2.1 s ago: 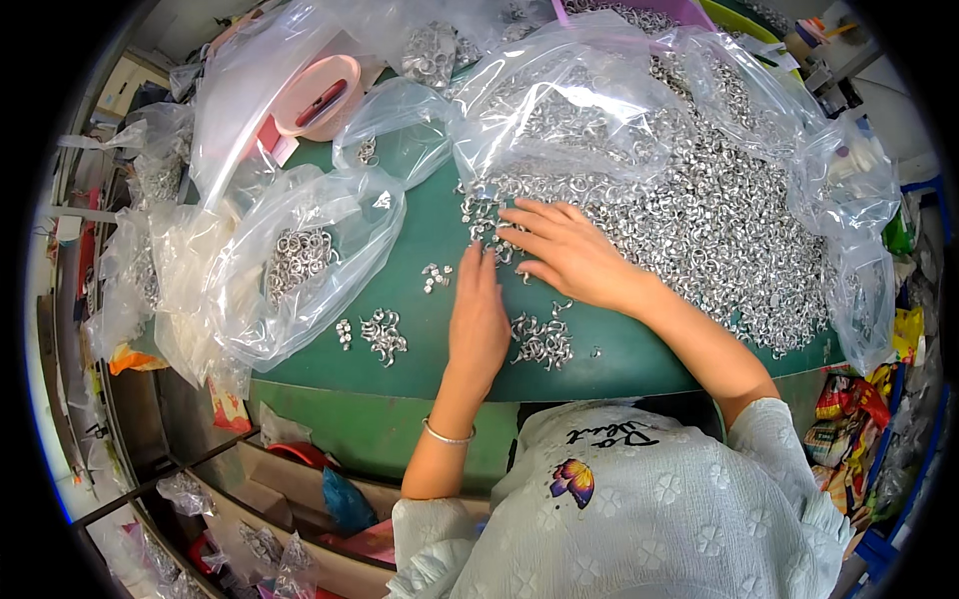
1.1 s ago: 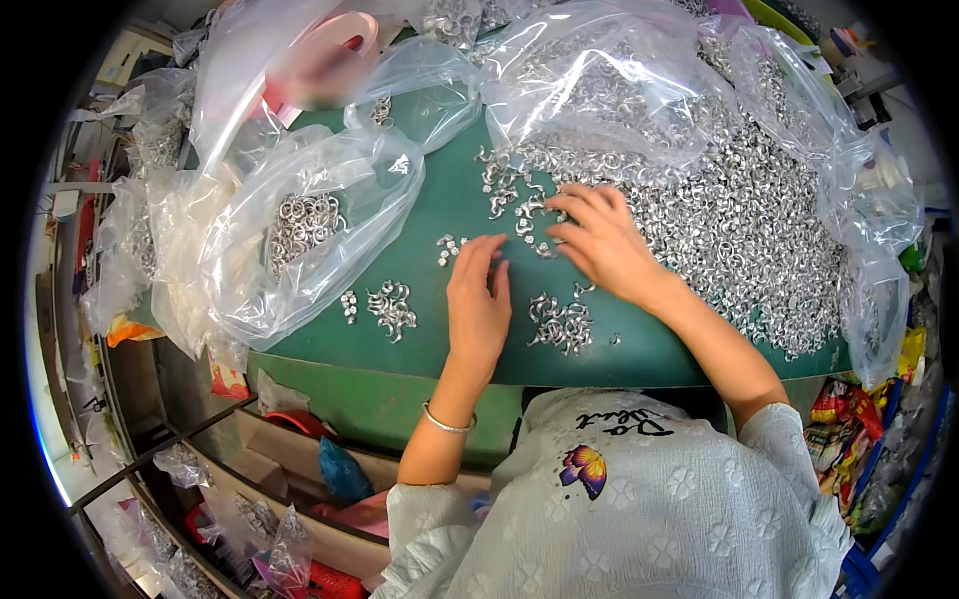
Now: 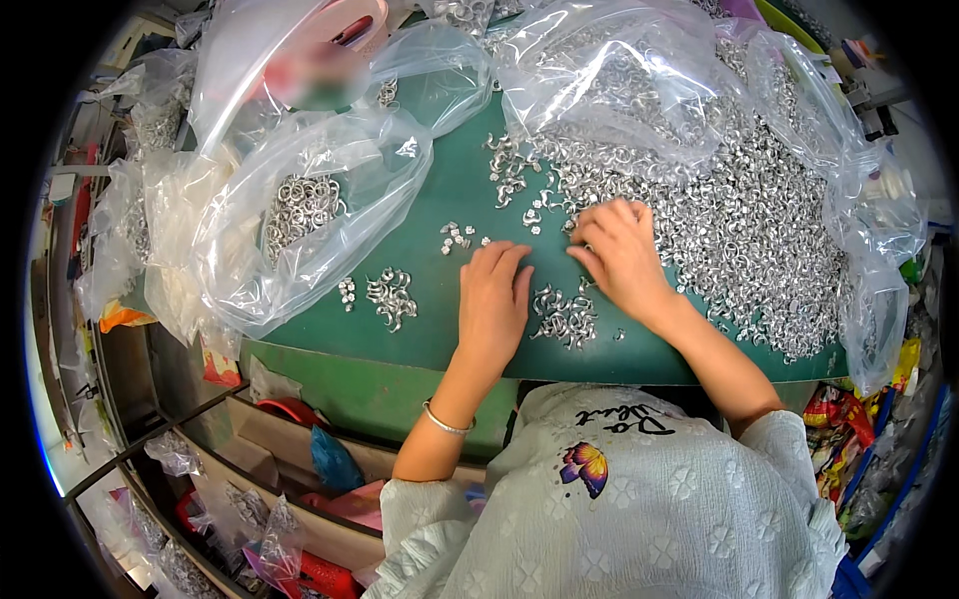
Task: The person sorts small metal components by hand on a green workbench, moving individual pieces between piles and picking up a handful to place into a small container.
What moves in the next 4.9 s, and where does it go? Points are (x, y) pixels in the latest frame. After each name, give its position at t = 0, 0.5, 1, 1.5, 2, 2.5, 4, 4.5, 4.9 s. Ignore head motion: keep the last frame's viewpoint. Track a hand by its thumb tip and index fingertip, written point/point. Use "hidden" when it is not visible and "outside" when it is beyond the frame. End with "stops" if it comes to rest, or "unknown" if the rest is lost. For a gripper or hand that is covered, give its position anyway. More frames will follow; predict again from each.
left hand: (527, 271)/(525, 250) (506, 236)/(499, 213) (523, 281)/(527, 270) (527, 262)/(530, 244) (508, 231)/(509, 203) (530, 237)/(533, 213) (489, 189)/(486, 169) (487, 233)/(493, 211) (500, 253)/(499, 223)
right hand: (574, 254)/(579, 245) (563, 259)/(566, 248) (552, 207)/(545, 188) (551, 195)/(538, 174) (564, 199)/(561, 191) (553, 204)/(549, 195) (546, 195)/(524, 166) (533, 213)/(520, 181) (557, 250)/(538, 217)

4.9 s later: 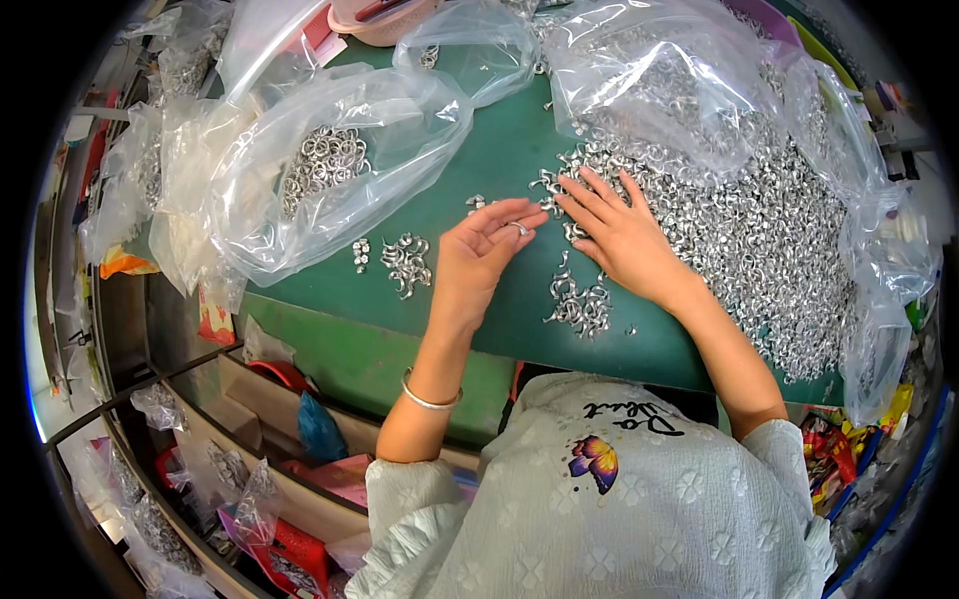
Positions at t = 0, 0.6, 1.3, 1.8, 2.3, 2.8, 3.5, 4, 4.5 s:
small silver metal clasp: (520, 229) (569, 266) (563, 257) hidden hidden hidden hidden hidden hidden
left hand: (524, 232)/(525, 203) (563, 269)/(568, 252) (544, 272)/(554, 254) (567, 289)/(587, 264) (576, 300)/(602, 277) (566, 295)/(586, 272) (566, 249)/(573, 225) (533, 231)/(542, 199) (560, 197)/(566, 171)
right hand: (579, 238)/(564, 203) (583, 275)/(584, 262) (603, 287)/(596, 277) (630, 278)/(627, 259) (632, 281)/(635, 274) (633, 277)/(629, 263) (596, 241)/(586, 213) (607, 253)/(601, 230) (620, 238)/(612, 205)

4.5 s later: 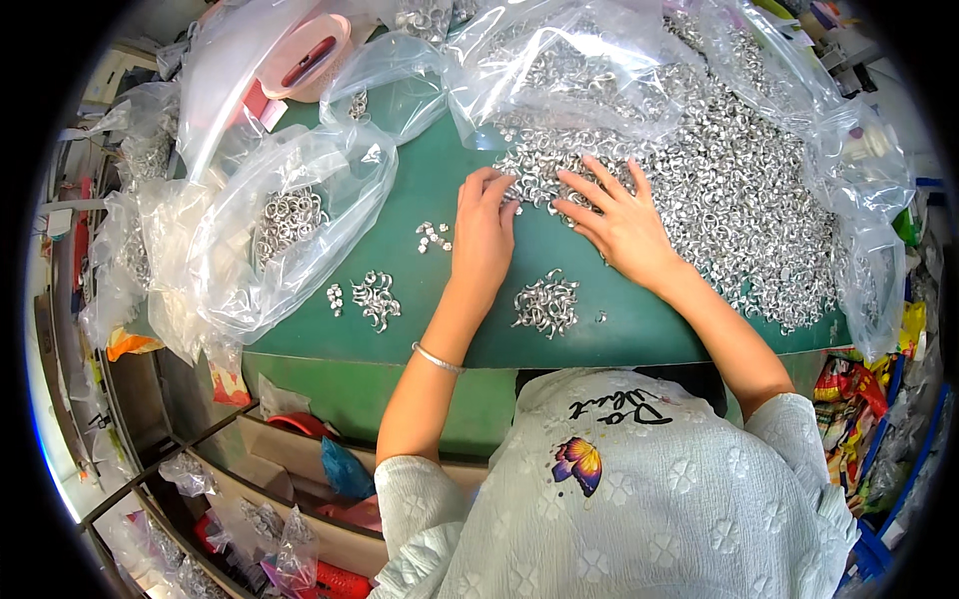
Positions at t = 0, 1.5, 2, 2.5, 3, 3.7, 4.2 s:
left hand: (510, 204)/(510, 178) (483, 283)/(474, 257) (433, 323)/(407, 303) (436, 276)/(423, 262) (519, 255)/(521, 225) (504, 258)/(499, 229) (502, 239)/(502, 224)
right hand: (578, 230)/(562, 200) (580, 298)/(590, 290) (434, 292)/(430, 279) (539, 231)/(533, 186) (608, 227)/(594, 212) (553, 231)/(545, 212) (532, 222)/(524, 207)

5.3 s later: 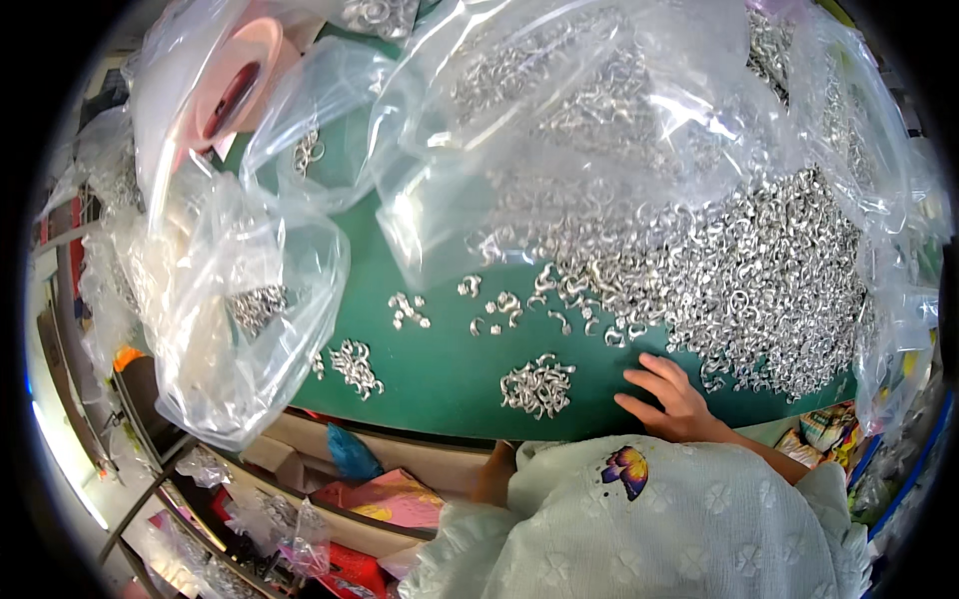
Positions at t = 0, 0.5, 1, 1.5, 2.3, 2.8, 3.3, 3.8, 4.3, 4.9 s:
left hand: (527, 415)/(530, 413) (511, 373)/(515, 372) (477, 421)/(478, 416) (499, 309)/(493, 298) (457, 306)/(445, 269) (459, 285)/(450, 261) (460, 306)/(455, 297) (449, 319)/(447, 311) (460, 330)/(456, 322) (433, 293)/(431, 290)
right hand: (639, 412)/(618, 400) (628, 376)/(628, 359) (618, 358)/(622, 344) (578, 301)/(584, 294) (514, 304)/(502, 284) (493, 273)/(488, 258) (540, 305)/(534, 287) (511, 239)/(488, 214) (508, 260)/(494, 251) (486, 259)/(485, 255)

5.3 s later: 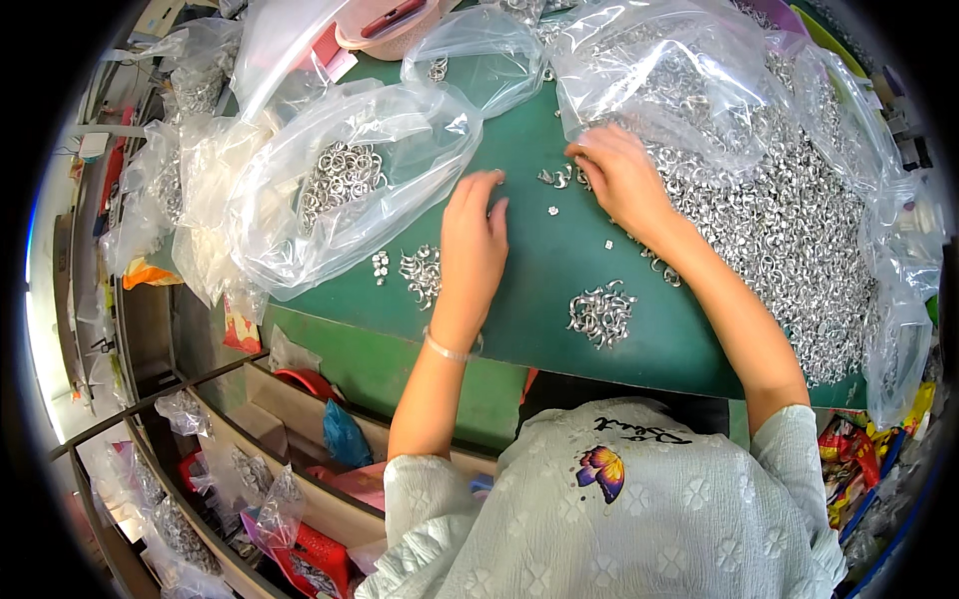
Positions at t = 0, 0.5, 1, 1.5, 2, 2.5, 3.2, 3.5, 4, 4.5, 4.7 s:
left hand: (503, 203)/(499, 177) (484, 253)/(464, 219) (493, 240)/(477, 207) (490, 164)/(489, 152) (482, 219)/(477, 195) (483, 282)/(469, 260) (483, 272)/(482, 258) (565, 180)/(576, 158) (526, 179)/(532, 162) (549, 270)/(560, 256) (549, 276)/(561, 261)
right hand: (578, 163)/(572, 155) (532, 164)/(528, 143) (552, 160)/(552, 146) (517, 175)/(514, 161) (521, 205)/(521, 199) (527, 233)/(523, 229) (635, 221)/(628, 185) (601, 205)/(593, 187) (575, 175)/(570, 135) (664, 243)/(658, 224) (673, 274)/(671, 254)

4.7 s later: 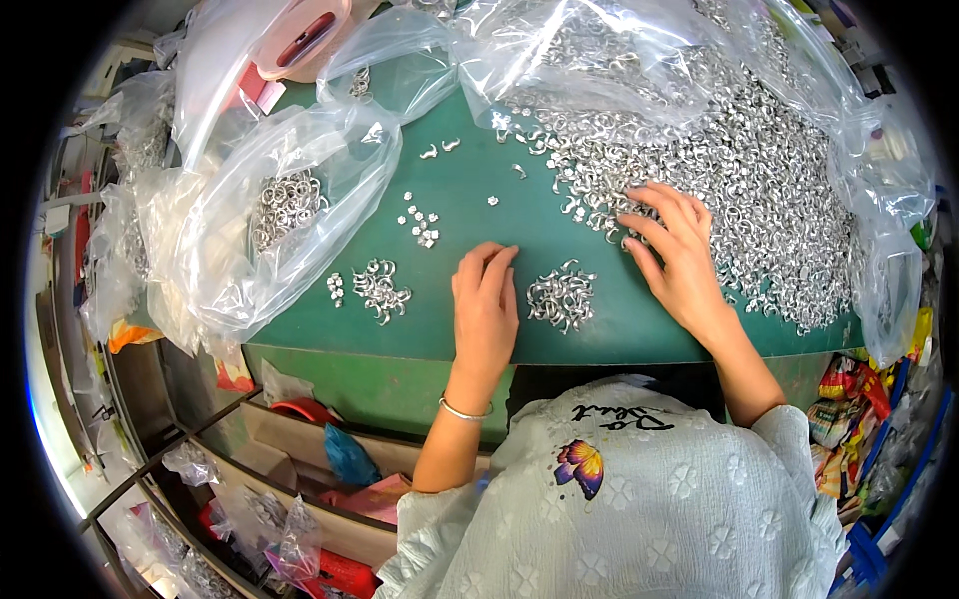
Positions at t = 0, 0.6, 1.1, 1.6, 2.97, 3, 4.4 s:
curved silver metal piece: hidden (493, 267) (453, 270) (459, 267) (486, 252) stops
left hand: (502, 268)/(512, 251) (485, 274)/(492, 255) (450, 278)/(441, 252) (459, 277)/(453, 254) (479, 260)/(469, 234) (478, 259)/(467, 232) (479, 265)/(477, 243)
right hand: (631, 243)/(625, 223) (644, 278)/(648, 255) (623, 296)/(627, 271) (630, 295)/(632, 278) (608, 264)/(604, 248) (607, 264)/(602, 248) (611, 273)/(611, 259)

